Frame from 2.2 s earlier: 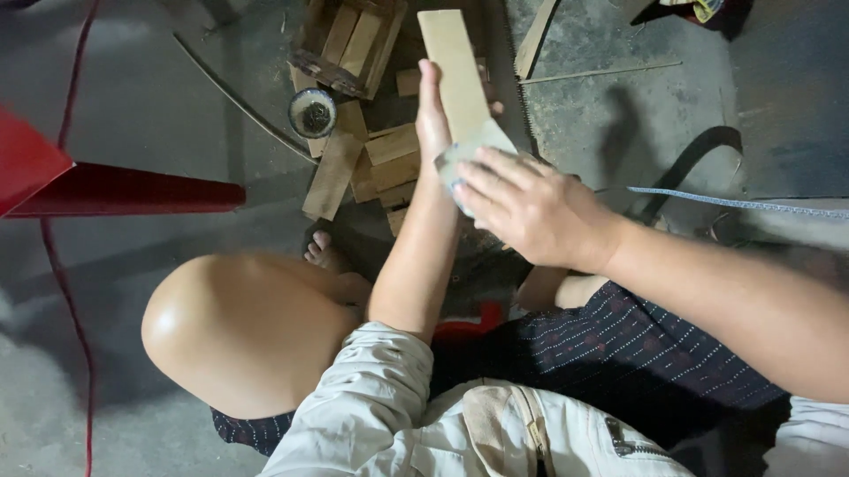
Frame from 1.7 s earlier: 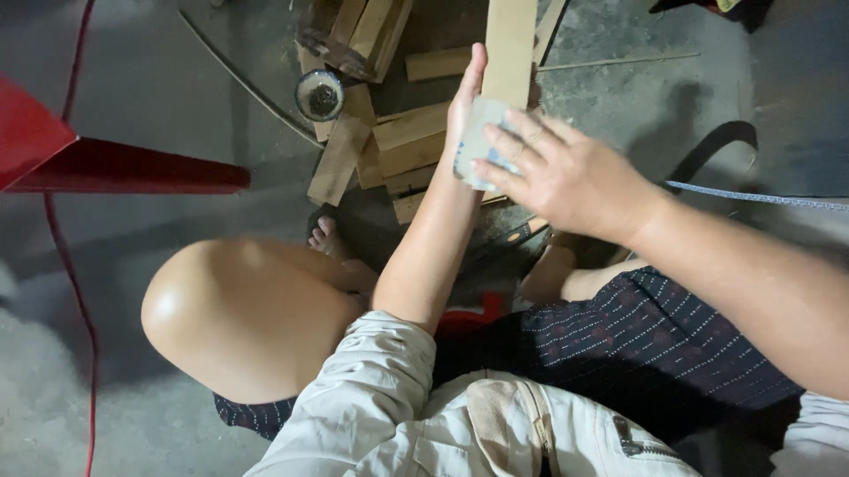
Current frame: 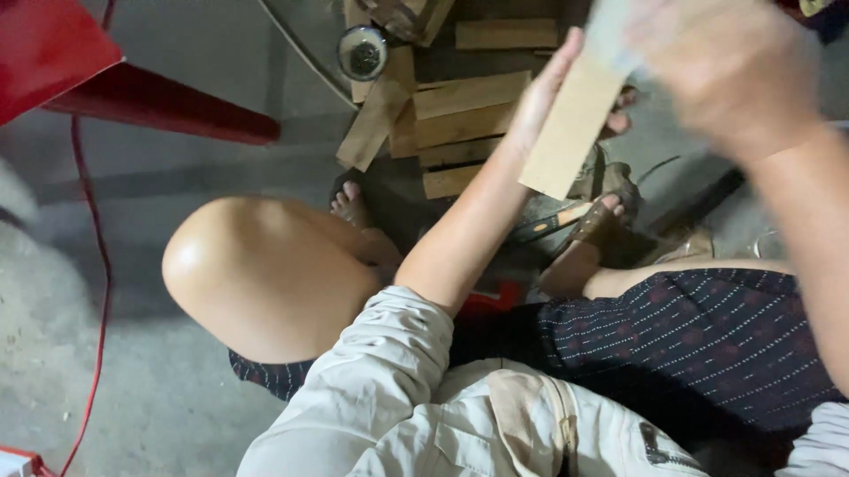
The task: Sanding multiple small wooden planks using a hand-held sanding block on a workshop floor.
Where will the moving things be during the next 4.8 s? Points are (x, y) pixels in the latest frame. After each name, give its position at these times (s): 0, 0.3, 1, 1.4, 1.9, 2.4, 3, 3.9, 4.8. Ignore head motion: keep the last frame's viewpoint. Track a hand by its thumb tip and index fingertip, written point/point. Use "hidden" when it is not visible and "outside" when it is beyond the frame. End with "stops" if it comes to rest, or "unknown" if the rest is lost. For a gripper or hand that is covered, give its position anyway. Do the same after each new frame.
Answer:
light wooden plank: (576, 113) (541, 89) (395, 87) (386, 103) (375, 130) stops
sandpaper piece: (613, 33) (631, 63) (662, 114) (654, 120) (638, 120) (646, 129) (642, 128) (634, 126) (469, 188)
wooden plank with cut line: (505, 34) (505, 34) (505, 34) (505, 34) (505, 34) (520, 13) (525, 31) (522, 30) (487, 46)
left hand: (575, 34)/(630, 50) (533, 33)/(554, 35) (386, 120)/(386, 121) (381, 104)/(380, 110) (423, 72)/(426, 71) (463, 53)/(473, 27) (481, 51)/(469, 47) (481, 62)/(473, 50) (432, 38)/(433, 38)

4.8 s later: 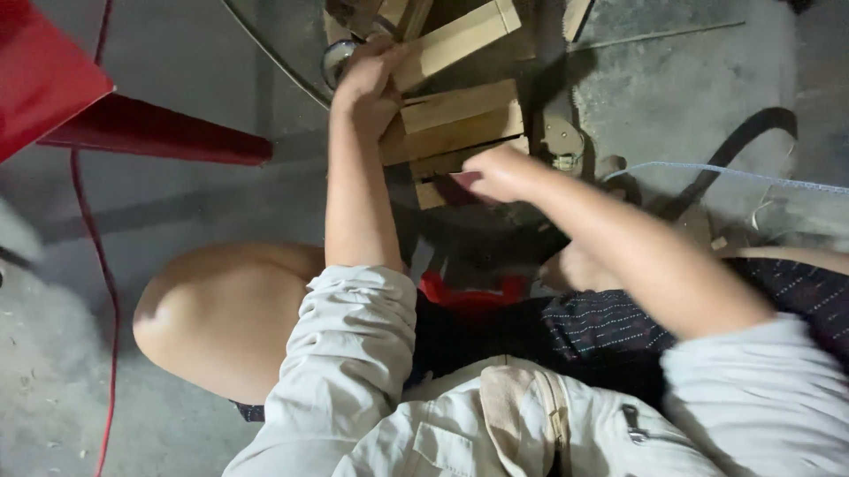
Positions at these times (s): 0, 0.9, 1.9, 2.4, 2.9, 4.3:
sandpaper piece: (459, 187) hidden (394, 156) stops
wooden plank with cut line: (455, 42) (485, 111) (494, 105) (498, 104) (491, 89) (496, 97)
hand saw: (553, 77) (551, 83) (562, 134) (563, 148) (544, 128) (552, 144)
left hand: (407, 44)/(408, 44) (429, 107)/(431, 117) (495, 94)/(477, 86) (491, 91)/(478, 84) (483, 86)/(475, 81) (524, 124)/(491, 82)
right hand: (478, 184)/(479, 187) (542, 190)/(555, 155) (597, 232)/(619, 205) (603, 279)/(626, 253) (567, 252)/(586, 218) (596, 273)/(605, 241)

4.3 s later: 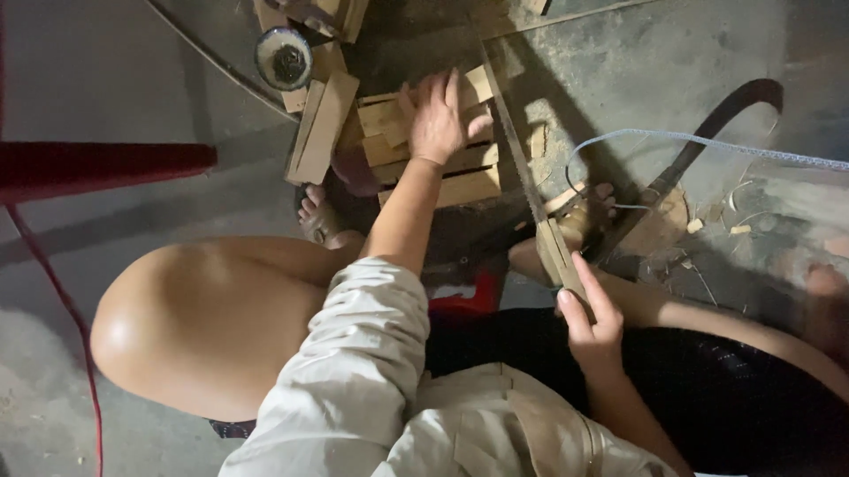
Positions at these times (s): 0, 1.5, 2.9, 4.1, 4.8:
wooden plank with cut line: (458, 94) (432, 108) (438, 91) stops
hand saw: (517, 159) (517, 162) (509, 151) (496, 91) (496, 87)
small slatted wooden crate: (430, 146) (424, 114) (417, 104) stops
left hand: (491, 120)/(453, 71) (490, 156)/(478, 88) (458, 59)/(426, 30) (465, 70)/(447, 44) (459, 60)/(438, 29)
right hand: (566, 295)/(575, 258) (570, 302)/(580, 266) (554, 293)/(563, 257) (508, 217)/(525, 177) (511, 198)/(531, 175)

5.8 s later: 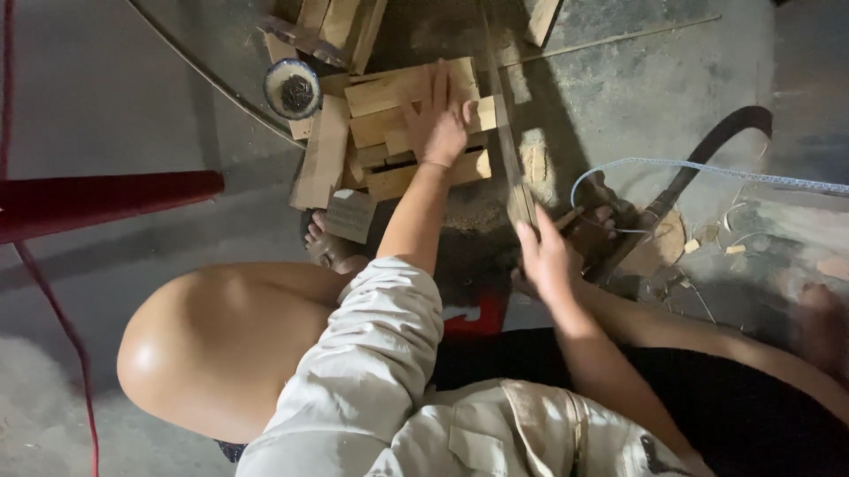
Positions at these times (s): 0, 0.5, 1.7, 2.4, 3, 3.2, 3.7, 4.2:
hand saw: (503, 122) (507, 157) (505, 169) (499, 127) (507, 171) (494, 108) (508, 183) (507, 174)
left hand: (470, 105)/(455, 87) (468, 100)/(449, 72) (463, 110)/(454, 79) (456, 96)/(428, 66) stops
right hand: (520, 227)/(534, 207) (528, 254)/(533, 235) (530, 270)/(536, 245) (518, 236)/(533, 203) (531, 277)/(543, 245) (513, 213)/(527, 180) (536, 296)/(549, 262) (534, 293)/(547, 261)

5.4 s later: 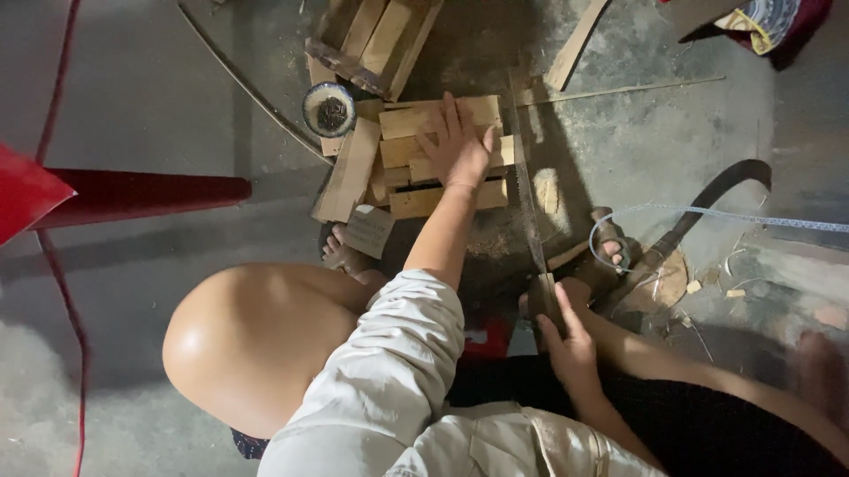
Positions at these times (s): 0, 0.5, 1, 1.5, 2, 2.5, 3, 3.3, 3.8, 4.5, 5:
hand saw: (525, 201) (526, 205) (523, 203) (526, 203) (519, 140) (523, 175) (523, 198) (523, 199) (526, 199) (524, 199) (522, 184)
right hand: (544, 318)/(559, 287) (540, 320)/(556, 287) (538, 319)/(554, 287) (540, 319)/(556, 287) (528, 240)/(543, 210) (535, 277)/(549, 250) (537, 300)/(551, 270) (539, 305)/(552, 278) (547, 311)/(558, 279) (541, 299)/(552, 271) (537, 279)/(548, 252)

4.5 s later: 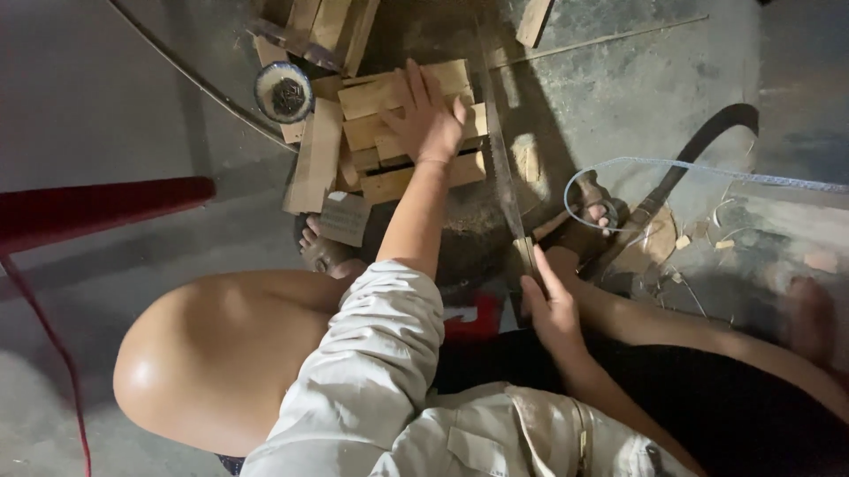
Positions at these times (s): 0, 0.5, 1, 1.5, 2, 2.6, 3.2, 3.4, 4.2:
hand saw: (501, 172) (497, 157) (506, 169) (508, 169) (510, 179) (503, 169) (503, 168) (497, 136) (485, 89)
right hand: (526, 276)/(536, 245) (520, 256)/(530, 226) (532, 279)/(543, 248) (534, 274)/(545, 243) (540, 289)/(551, 256) (529, 276)/(540, 242) (524, 267)/(537, 236) (518, 235)/(530, 205) (506, 186)/(516, 154)

